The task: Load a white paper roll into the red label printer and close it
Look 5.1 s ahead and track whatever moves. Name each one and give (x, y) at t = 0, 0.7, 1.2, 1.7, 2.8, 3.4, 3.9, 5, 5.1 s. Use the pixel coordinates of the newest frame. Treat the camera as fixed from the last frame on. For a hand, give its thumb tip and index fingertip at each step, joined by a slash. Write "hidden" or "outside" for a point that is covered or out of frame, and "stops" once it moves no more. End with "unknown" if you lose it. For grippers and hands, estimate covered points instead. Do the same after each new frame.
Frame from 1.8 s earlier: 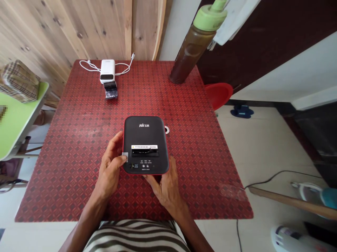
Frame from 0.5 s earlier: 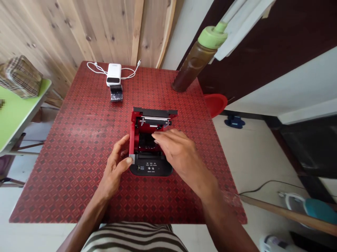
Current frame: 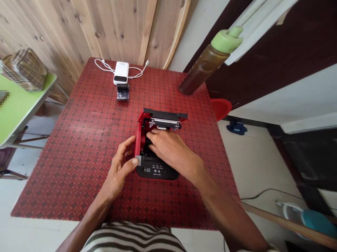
white paper roll with black wrapping: (151, 143) (215, 155) (180, 166) stops
white paper roll with black wrapping: (177, 138) (177, 138) (177, 138) (177, 138) (158, 146) (152, 144) (154, 145) hidden hidden
left hand: (136, 156)/(137, 137) (136, 156)/(135, 137) (137, 155)/(135, 137) (135, 155)/(135, 137) (139, 156)/(137, 138) (141, 156)/(138, 139) (140, 156)/(137, 139) (146, 141)/(140, 123) (146, 145)/(137, 125)
right hand: (152, 141)/(147, 143) (200, 156)/(207, 152) (173, 171)/(171, 161) (178, 148)/(176, 138) (162, 151)/(156, 146) (157, 140)/(148, 139) (160, 152)/(147, 145) (163, 165)/(152, 164) (163, 166)/(153, 165)

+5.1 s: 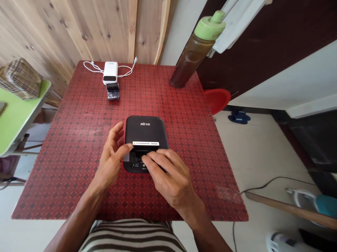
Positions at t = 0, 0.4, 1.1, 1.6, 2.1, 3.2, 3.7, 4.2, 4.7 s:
white paper roll with black wrapping: hidden hidden hidden hidden (144, 141) (141, 139) (152, 135) (194, 123) (167, 135)
left hand: (133, 141)/(125, 123) (134, 144)/(129, 127) (129, 152)/(127, 134) (130, 152)/(127, 135) (130, 153)/(127, 134) (124, 151)/(126, 136) stops
right hand: (150, 159)/(140, 160) (150, 158)/(145, 148) (160, 169)/(167, 151) (158, 172)/(168, 154) (159, 171)/(168, 154) (143, 136)/(137, 136) (152, 139)/(149, 136) (186, 121)/(187, 123) (162, 137)/(161, 129)

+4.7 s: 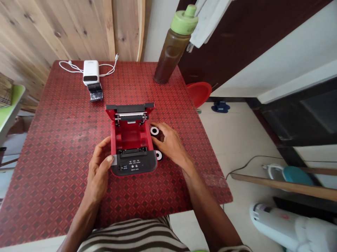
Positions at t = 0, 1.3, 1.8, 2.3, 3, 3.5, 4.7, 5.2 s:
white paper roll with black wrapping: (158, 156) (173, 182) (130, 139) (130, 142) (131, 140) (130, 140) (130, 139) (131, 147)
left hand: (112, 153)/(112, 138) (112, 154)/(112, 139) (114, 154)/(113, 140) (113, 154)/(114, 139) (113, 154)/(113, 140) (113, 154)/(113, 140) (104, 134)/(105, 122) (112, 121)/(111, 127)
right hand: (150, 135)/(148, 127) (172, 200)/(164, 176) (136, 139)/(129, 141) (133, 136)/(128, 139) (133, 148)/(130, 159) (138, 145)/(135, 159) (138, 147)/(135, 153) (145, 153)/(138, 158)

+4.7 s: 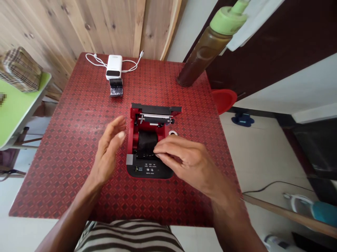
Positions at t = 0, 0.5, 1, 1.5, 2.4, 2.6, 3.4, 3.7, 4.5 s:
white paper roll with black wrapping: (147, 140) (148, 148) hidden hidden hidden hidden (148, 144) (148, 144) (144, 138)
left hand: (123, 131)/(124, 118) (134, 119)/(132, 125) (135, 143)/(131, 126) (134, 144)/(131, 126) (129, 154)/(129, 137) (130, 154)/(129, 136) (121, 148)/(128, 137) (110, 145)/(120, 140) (113, 147)/(125, 142)
right hand: (157, 150)/(152, 156) (163, 157)/(155, 161) (163, 161)/(159, 150) (164, 161)/(161, 150) (153, 174)/(162, 156) (153, 174)/(162, 156) (174, 176)/(176, 158) (162, 146)/(152, 143) (149, 138)/(144, 140)

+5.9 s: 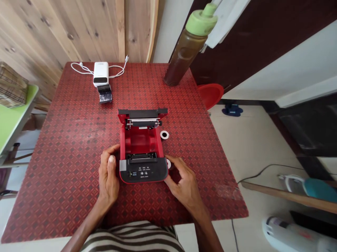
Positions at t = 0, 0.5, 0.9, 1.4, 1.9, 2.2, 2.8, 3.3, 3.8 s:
white paper roll with black wrapping: (164, 136) (164, 136) (182, 129) (155, 154) (139, 142) (135, 142) (136, 142) (135, 147) (138, 147)
right hand: (163, 169)/(161, 157) (165, 143)/(163, 131) (174, 133)/(177, 127) (149, 162)/(153, 147) (147, 147)/(139, 137) (146, 145)/(139, 145) (142, 143)/(137, 142) (146, 158)/(135, 160) (146, 150)/(145, 163)

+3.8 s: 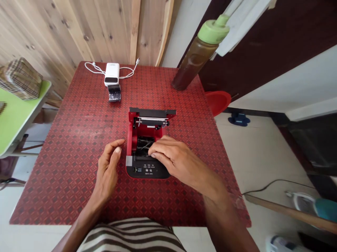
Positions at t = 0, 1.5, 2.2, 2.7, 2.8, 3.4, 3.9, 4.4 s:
left hand: (120, 146)/(124, 142) (136, 145)/(132, 129) (132, 155)/(129, 136) stops
right hand: (152, 149)/(151, 161) (165, 160)/(157, 153) (173, 175)/(175, 164) (172, 172)/(173, 161) (172, 172)/(172, 161) (163, 141)/(157, 133) (146, 145)/(143, 142) (146, 141)/(146, 142)

